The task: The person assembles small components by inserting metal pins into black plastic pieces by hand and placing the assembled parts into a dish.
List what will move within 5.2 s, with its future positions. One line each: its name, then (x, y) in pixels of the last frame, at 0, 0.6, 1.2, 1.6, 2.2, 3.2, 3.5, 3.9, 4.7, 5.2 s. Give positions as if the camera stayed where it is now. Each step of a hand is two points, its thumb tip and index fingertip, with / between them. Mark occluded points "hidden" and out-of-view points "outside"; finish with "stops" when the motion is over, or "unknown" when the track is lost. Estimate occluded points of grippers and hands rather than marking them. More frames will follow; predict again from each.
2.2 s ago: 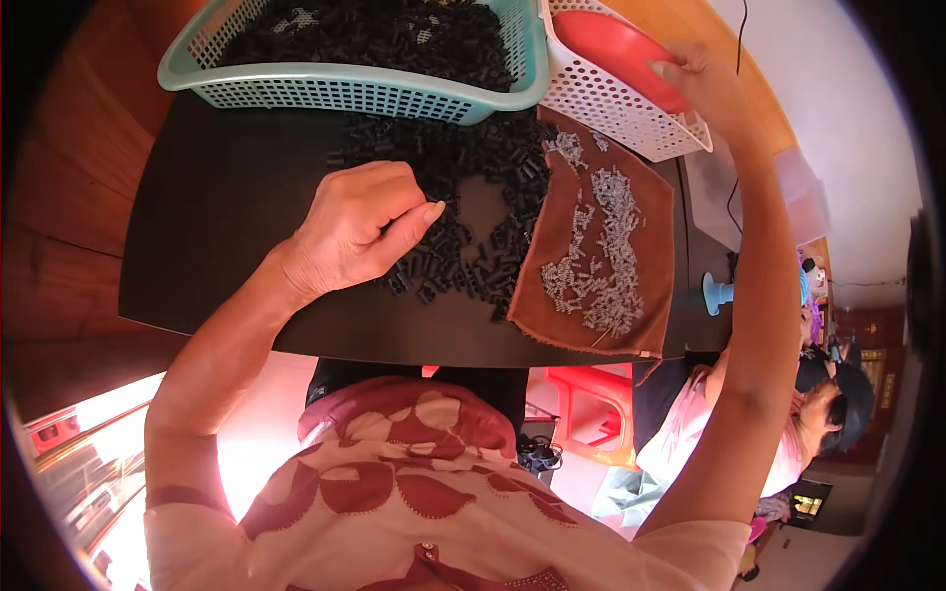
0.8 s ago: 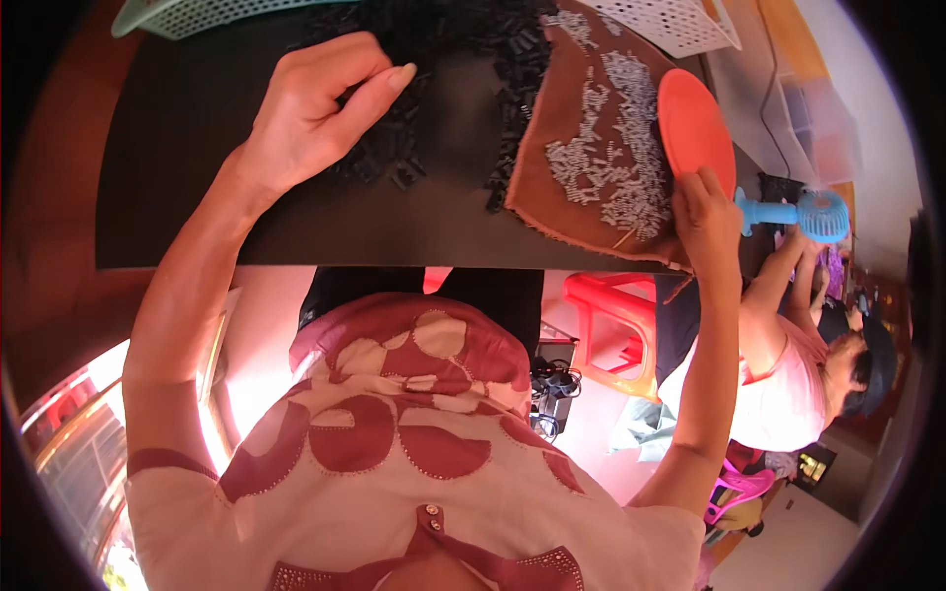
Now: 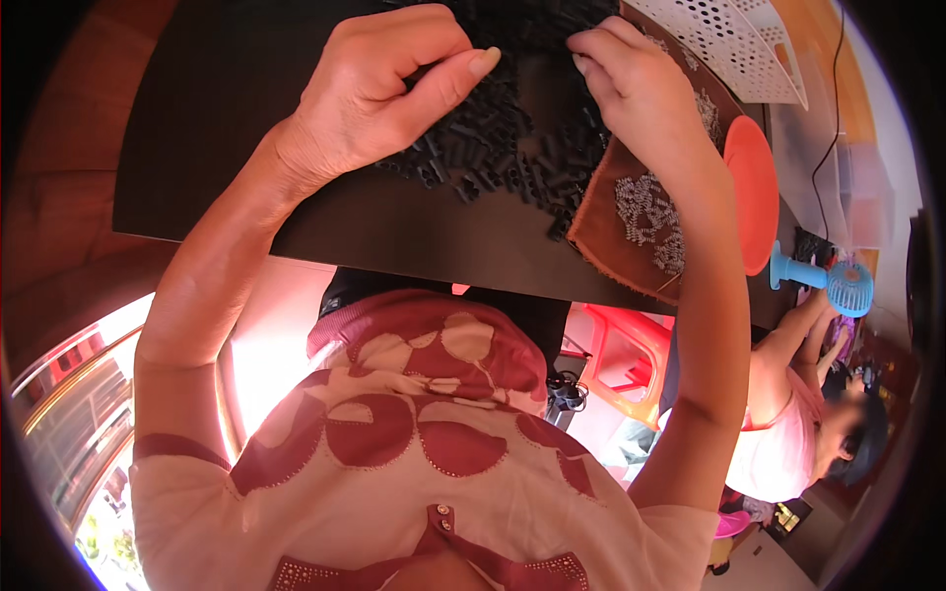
black plastic piece: hidden hidden hidden hidden hidden (592, 71) (591, 64) (593, 82) (567, 74) (570, 64)
left hand: (480, 58)/(442, 73) (495, 75)/(458, 84) (549, 64)/(501, 70) (550, 20)/(518, 53) (552, 12)/(525, 43) (568, 17)/(570, 61) (568, 16)/(584, 69) (574, 32)/(579, 88) (562, 35)/(546, 83) (557, 28)/(551, 72)
right hand: (581, 58)/(575, 41) (645, 102)/(640, 87) (663, 159)/(661, 146) (591, 102)/(602, 92) (565, 73)/(582, 68) (602, 87)/(590, 22) (604, 84)/(599, 31) (613, 118)/(619, 74) (694, 158)/(694, 155) (695, 133)/(695, 131)

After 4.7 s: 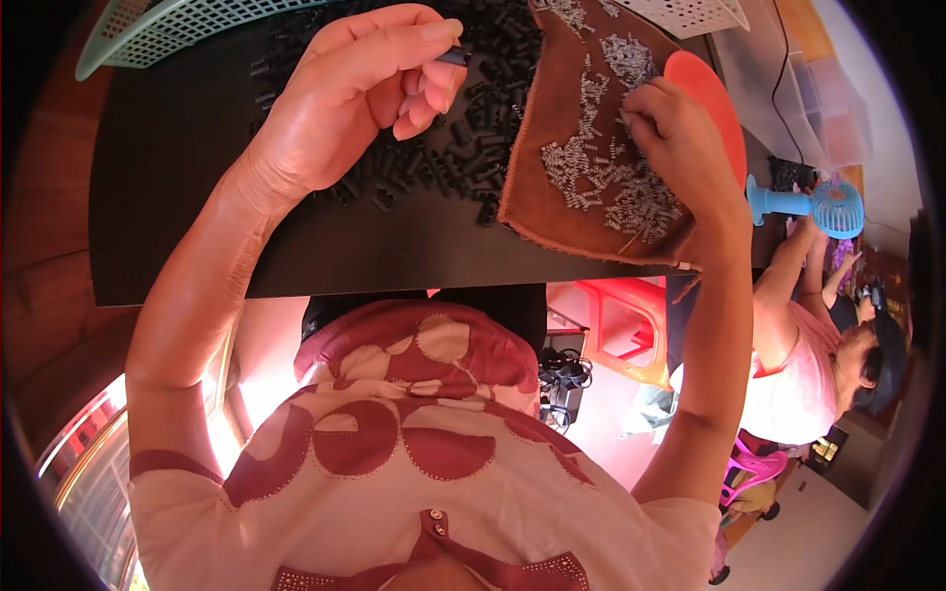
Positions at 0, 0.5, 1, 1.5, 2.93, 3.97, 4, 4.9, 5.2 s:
black plastic piece: (454, 58) (458, 47) (468, 39) hidden (450, 28) (458, 68) (458, 68) (459, 64) (474, 67)
left hand: (437, 20)/(437, 73) (436, 15)/(442, 60) (448, 12)/(457, 62) outside/(460, 55) outside/(436, 53) (454, 18)/(421, 85) (455, 19)/(422, 84) (465, 6)/(433, 78) (472, 10)/(450, 82)
right hand: (637, 110)/(638, 108) (629, 84)/(629, 82) (506, 31)/(502, 14) (463, 25)/(456, 15) (533, 19)/outside (490, 95)/(492, 66) (491, 95)/(494, 65) (486, 78)/(479, 63) (491, 90)/(513, 68)

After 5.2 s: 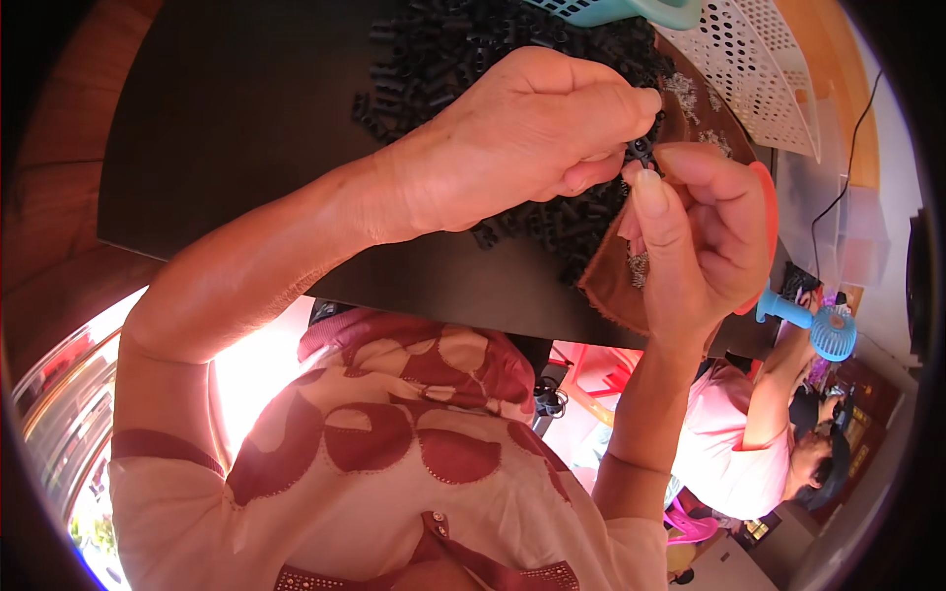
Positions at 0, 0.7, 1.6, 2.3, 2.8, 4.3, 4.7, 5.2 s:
black plastic piece: (640, 149) (635, 173) (641, 187) (634, 218) (667, 216) hidden (756, 206) (756, 206)
left hand: (663, 99)/(616, 154) (664, 126)/(604, 172) (672, 132)/(628, 188) (682, 169)/(627, 215) (670, 149)/(609, 203) outside/(586, 67) outside/(595, 93) (583, 18)/(573, 112)
right hand: (643, 175)/(670, 167) (643, 192)/(648, 190) (607, 202)/(645, 149) (594, 220)/(639, 195) (630, 214)/(664, 195) (702, 177)/(699, 160) (689, 198)/(682, 184) (695, 229)/(684, 205)

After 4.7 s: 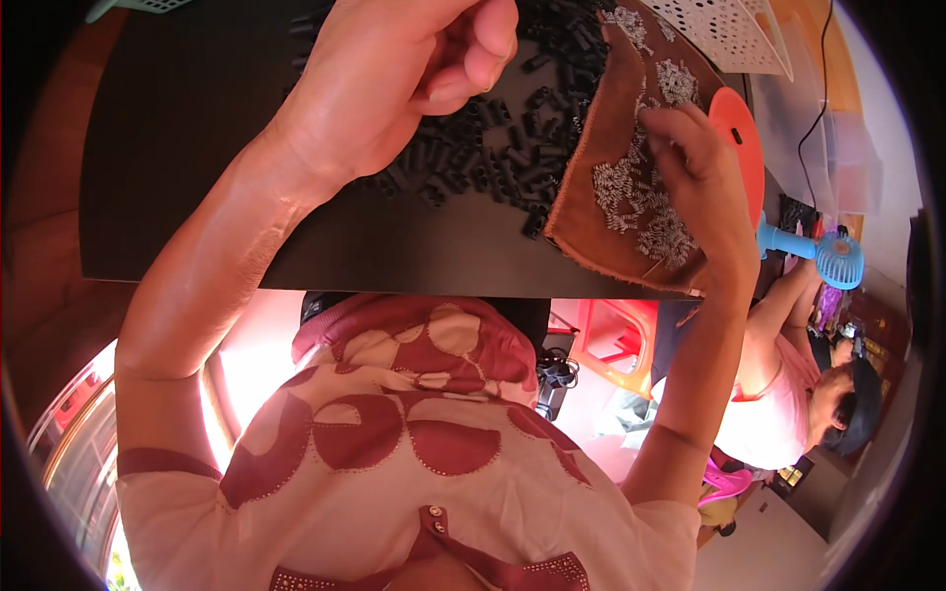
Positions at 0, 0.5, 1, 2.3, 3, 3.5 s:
left hand: outside/(507, 27) outside/(496, 56) outside/(470, 63) outside/(474, 59) outside/(430, 11) outside/(464, 0)
right hand: (661, 137)/(651, 124) (674, 169)/(657, 145) (677, 105)/(669, 91) (674, 69)/(662, 51) (618, 53)/(613, 41) (559, 74)/(560, 62)

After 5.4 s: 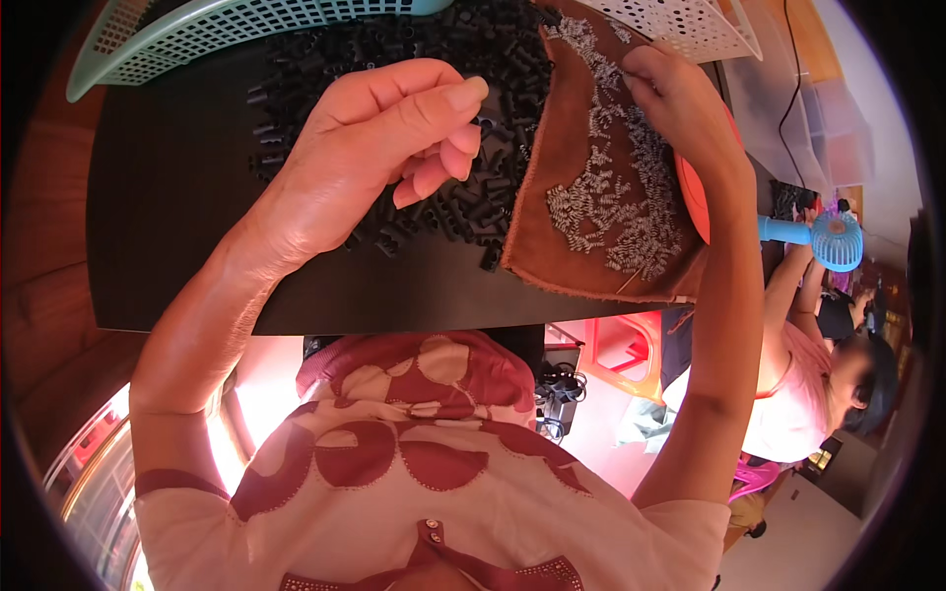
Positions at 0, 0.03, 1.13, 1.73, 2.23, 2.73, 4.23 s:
black plastic piece: (483, 127) (482, 125) (471, 97) (462, 85) (433, 70) (427, 63) hidden
small metal spring: hidden hidden (515, 88) (538, 88) hidden hidden hidden
left hand: (467, 82)/(473, 131) (464, 81)/(471, 129) (453, 59)/(470, 127) (444, 51)/(463, 111) (414, 40)/(422, 105) (400, 35)/(409, 97) (390, 3)/(427, 57)
right hand: (639, 71)/(636, 63) (635, 69)/(632, 61) (534, 67)/(523, 57) (564, 82)/(549, 70) (647, 119)/(648, 116) (635, 68)/(639, 62) (532, 64)/(525, 46)

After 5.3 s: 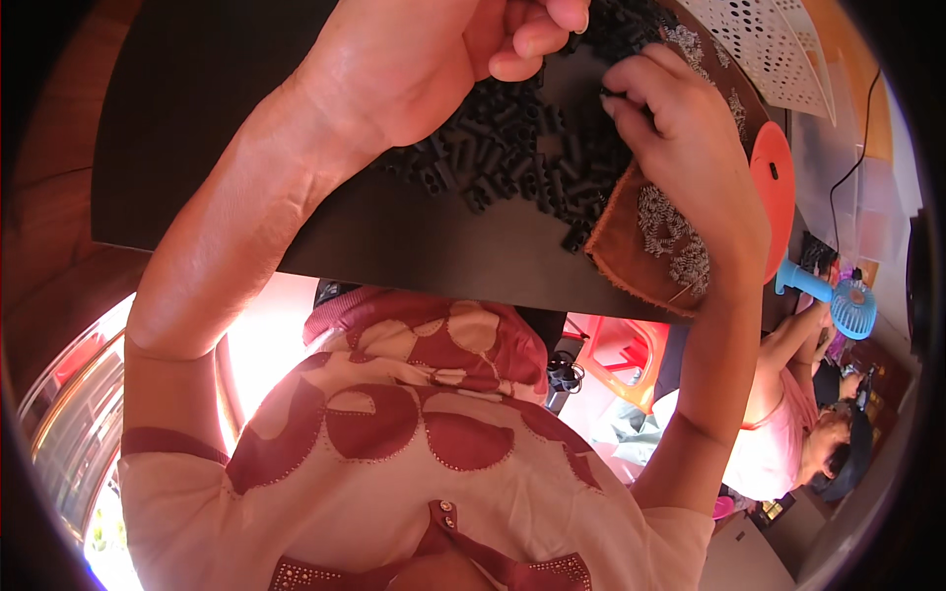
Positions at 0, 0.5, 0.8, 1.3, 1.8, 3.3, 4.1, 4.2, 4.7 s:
black plastic piece: hidden hidden hidden hidden hidden (621, 71) (627, 73) (628, 74) (638, 92)
left hand: outside outside outside outside outside (628, 22)/(612, 87) (636, 22)/(614, 88) (637, 25)/(611, 92) (649, 31)/(607, 101)
right hand: (625, 100)/(624, 85) (613, 89)/(600, 62) (637, 51)/(620, 20) (629, 59)/(616, 32) (610, 62)/(605, 44) (673, 122)/(684, 81) (686, 120)/(695, 98) (689, 130)/(702, 107) (658, 133)/(671, 119)

